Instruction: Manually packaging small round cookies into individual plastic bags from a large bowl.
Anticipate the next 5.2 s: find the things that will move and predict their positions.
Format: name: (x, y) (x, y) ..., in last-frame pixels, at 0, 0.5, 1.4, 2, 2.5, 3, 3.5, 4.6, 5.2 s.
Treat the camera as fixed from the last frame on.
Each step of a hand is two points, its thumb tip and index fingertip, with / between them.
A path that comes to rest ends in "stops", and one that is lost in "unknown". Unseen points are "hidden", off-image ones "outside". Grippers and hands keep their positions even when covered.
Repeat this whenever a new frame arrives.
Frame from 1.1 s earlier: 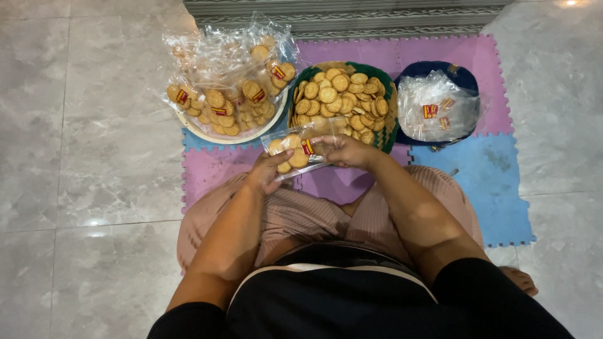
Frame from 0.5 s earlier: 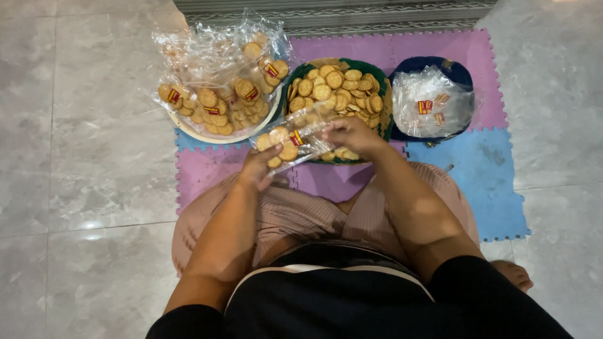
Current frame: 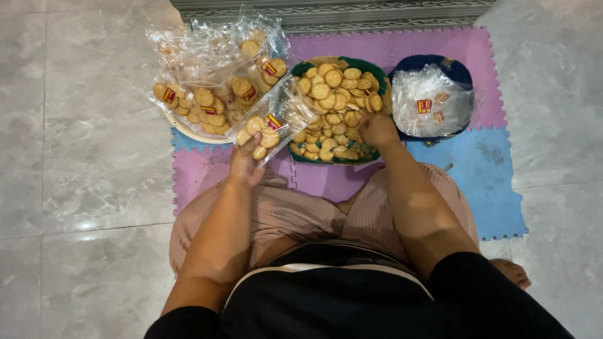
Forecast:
clear plastic cookie bag with red label: (271, 123) (282, 128) (284, 132) (289, 140) (289, 140) (292, 146) (295, 144) (282, 123) (280, 121)
small round cookie: hidden hidden (338, 107) (322, 123) (322, 124) (309, 144) (296, 139) hidden hidden
left hand: (258, 138)/(253, 131) (264, 142)/(260, 134) (267, 146)/(261, 136) (274, 152)/(268, 142) (275, 154)/(269, 143) (277, 157)/(271, 146) (283, 153)/(278, 146) (270, 137)/(265, 133) (266, 138)/(261, 132)
right hand: (361, 123)/(362, 127) (363, 129)/(364, 122) (343, 109)/(344, 94) (329, 124)/(331, 110) (329, 125)/(331, 114) (329, 135)/(321, 139) (314, 148)/(305, 134) (354, 102)/(354, 97) (352, 120)/(356, 111)

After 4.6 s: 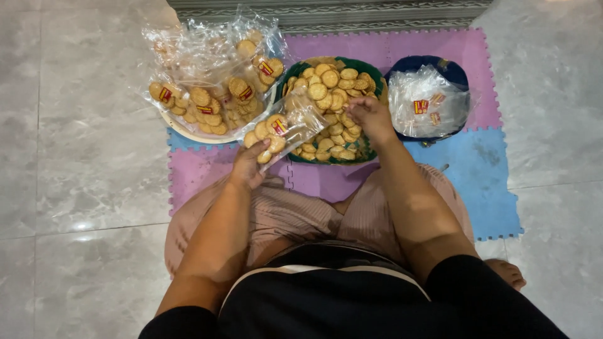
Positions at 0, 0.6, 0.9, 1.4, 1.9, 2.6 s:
right hand: (352, 107)/(352, 102) (350, 124)/(355, 116) (352, 119)/(356, 123) (341, 110)/(346, 100) (350, 136)/(346, 131) (331, 152)/(322, 141)

